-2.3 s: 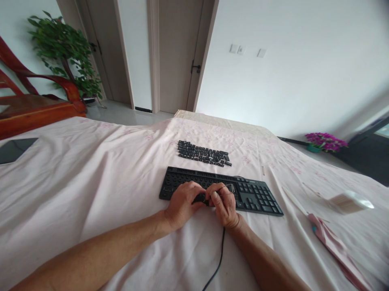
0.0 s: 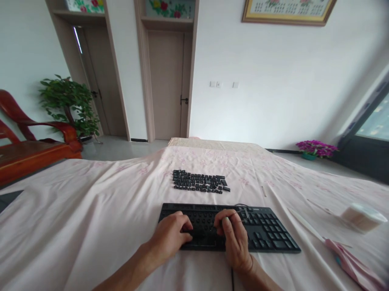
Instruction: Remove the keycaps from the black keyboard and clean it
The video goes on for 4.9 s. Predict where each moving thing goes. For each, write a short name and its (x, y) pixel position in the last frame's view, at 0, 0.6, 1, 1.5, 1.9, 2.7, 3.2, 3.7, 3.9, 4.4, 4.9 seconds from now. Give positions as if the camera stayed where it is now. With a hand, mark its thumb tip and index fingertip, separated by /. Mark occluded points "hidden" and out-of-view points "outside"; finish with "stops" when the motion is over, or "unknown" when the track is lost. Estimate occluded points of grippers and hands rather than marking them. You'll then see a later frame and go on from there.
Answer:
black keyboard: (224, 227) (224, 227) (224, 227) (224, 227) (224, 227) (214, 227) (204, 221) stops
wire keycap puller: (226, 220) (224, 216) (226, 214) (226, 213) (225, 215) (233, 209) (214, 213) (211, 220) (204, 226) (200, 221) (209, 224)
long black spacebar keycap: (193, 233) (190, 166) (197, 168) (196, 170) stops
left hand: (188, 235)/(190, 231) (186, 168)/(188, 168) (195, 167)/(195, 166) unknown
right hand: (225, 220)/(218, 225) (223, 215)/(216, 222) (223, 213)/(216, 222) (222, 213)/(216, 221) (225, 213)/(218, 220) (235, 204)/(229, 207) (215, 208)/(211, 214) (206, 224)/(204, 229) (200, 230)/(199, 235) (196, 227)/(195, 233) (202, 230)/(202, 236)

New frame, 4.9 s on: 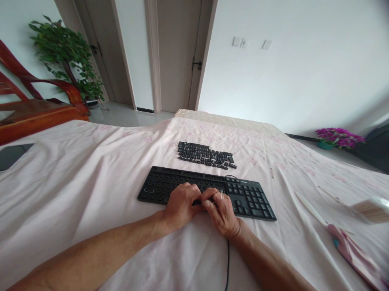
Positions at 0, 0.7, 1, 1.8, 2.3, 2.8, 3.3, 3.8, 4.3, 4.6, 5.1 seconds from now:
wire keycap puller: (214, 196) (222, 203) (224, 200) (233, 182) (235, 182) (235, 181) (234, 183) (232, 193) (225, 198) (220, 208) (230, 204)
small black keycap: (198, 202) (201, 200) (202, 197) (213, 143) (213, 148) (211, 150) (212, 150) stops
left hand: (206, 201)/(200, 205) (206, 201)/(207, 203) (198, 200)/(206, 199) (213, 142)/(214, 142) (216, 146)/(215, 143) (216, 147)/(215, 145) (220, 145)/(219, 147) (212, 195)/(216, 193) (212, 211)/(214, 204) (213, 206)/(214, 203) (217, 205)/(212, 209)
right hand: (206, 201)/(205, 206) (211, 205)/(209, 208) (217, 201)/(214, 204) (235, 180)/(225, 188) (235, 179)/(226, 188) (235, 179)/(226, 188) (238, 177)/(229, 185) (232, 191)/(225, 200) (219, 199)/(215, 203) (214, 206)/(212, 210) (224, 207)/(222, 214)

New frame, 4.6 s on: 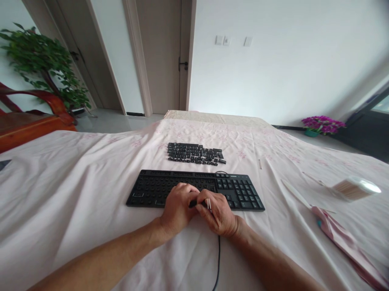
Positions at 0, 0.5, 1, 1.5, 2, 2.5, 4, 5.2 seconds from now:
wire keycap puller: (206, 203) (214, 198) (216, 195) (221, 179) (222, 178) (223, 177) (219, 188) (213, 197)
small black keycap: (194, 203) (197, 203) (198, 195) (197, 161) (207, 140) (207, 147) stops
left hand: (202, 202)/(203, 200) (204, 201)/(200, 206) (201, 199)/(205, 196) (197, 161)/(198, 160) (207, 140)/(208, 141) (209, 145)/(207, 143) (204, 207)/(209, 201) (207, 207)/(206, 205)
right hand: (200, 202)/(199, 206) (209, 202)/(207, 208) (211, 199)/(207, 204) (223, 176)/(215, 185) (222, 176)/(215, 185) (221, 175)/(214, 185) (217, 189)/(213, 198) (208, 202)/(205, 207)

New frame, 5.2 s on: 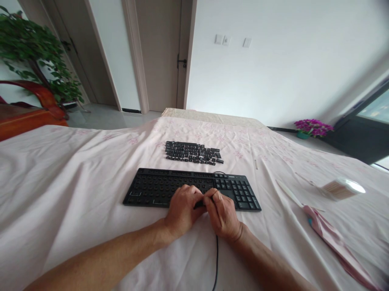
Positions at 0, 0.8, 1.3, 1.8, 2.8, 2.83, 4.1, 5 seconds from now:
wire keycap puller: (213, 196) (221, 198) (222, 202) (226, 195) (232, 182) (233, 182) (233, 180) (233, 185)
small black keycap: (200, 204) (202, 200) (205, 196) (207, 192) (208, 141) (208, 142) (208, 147) (211, 146)
left hand: (206, 206)/(205, 205) (208, 200)/(206, 203) (211, 199)/(210, 198) (209, 197)/(209, 191) (206, 141)/(208, 140) (207, 141)/(209, 140) (208, 146)/(208, 146) (209, 193)/(213, 192)
right hand: (207, 202)/(204, 207) (215, 201)/(212, 208) (215, 203)/(213, 207) (223, 195)/(217, 201) (233, 179)/(221, 186) (233, 179)/(221, 185) (232, 178)/(221, 186) (232, 186)/(226, 195)

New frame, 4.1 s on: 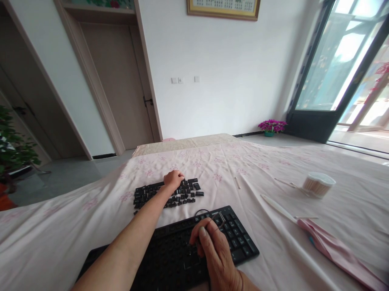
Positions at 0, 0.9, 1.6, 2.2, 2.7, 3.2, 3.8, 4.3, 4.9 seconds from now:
wire keycap puller: (205, 228) (206, 239) (196, 259) (210, 260) (207, 260) (213, 234) (209, 228) stops
small black keycap: hidden hidden (190, 278) (191, 273) (189, 256) (181, 179) (189, 174) (188, 177) (188, 177)
left hand: (183, 178)/(183, 178) (183, 259)/(189, 254) (197, 280)/(197, 269) (196, 268)/(196, 279) (187, 263)/(193, 253) (179, 181)/(181, 179) (188, 174)/(188, 174) (187, 175)/(187, 176) (178, 181)/(176, 181)
right hand: (202, 228)/(194, 242) (202, 242)/(201, 258) (191, 264)/(190, 275) (199, 267)/(196, 281) (201, 261)/(198, 273) (206, 238)/(202, 252) (205, 233)/(201, 247) (205, 232)/(201, 245) (205, 230)/(200, 244)

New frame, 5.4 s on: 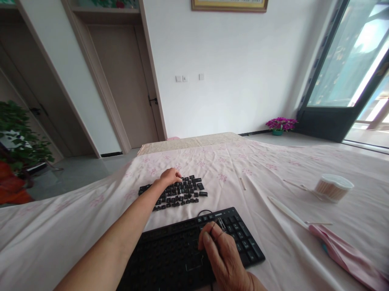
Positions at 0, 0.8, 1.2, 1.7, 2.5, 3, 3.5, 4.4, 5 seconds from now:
black keyboard: (181, 251) (173, 253) (176, 250) (172, 256) (157, 277) stops
wire keycap puller: (211, 230) (205, 236) (204, 234) (206, 234) (206, 212) (204, 218) (199, 222) (203, 231) (208, 232)
left hand: (181, 177)/(180, 175) (145, 226)/(150, 223) (138, 241)/(142, 235) (138, 241)/(140, 235) (135, 242)/(135, 249) (187, 224)/(195, 223) (192, 234)/(197, 235) (199, 232)/(198, 238) (198, 230)/(201, 228)
right hand: (206, 234)/(202, 248) (203, 235)/(202, 249) (201, 235)/(201, 248) (202, 234)/(200, 244) (203, 207)/(200, 214) (202, 218)/(198, 216) (194, 223)/(192, 234) (195, 232)/(194, 244) (203, 232)/(194, 236)

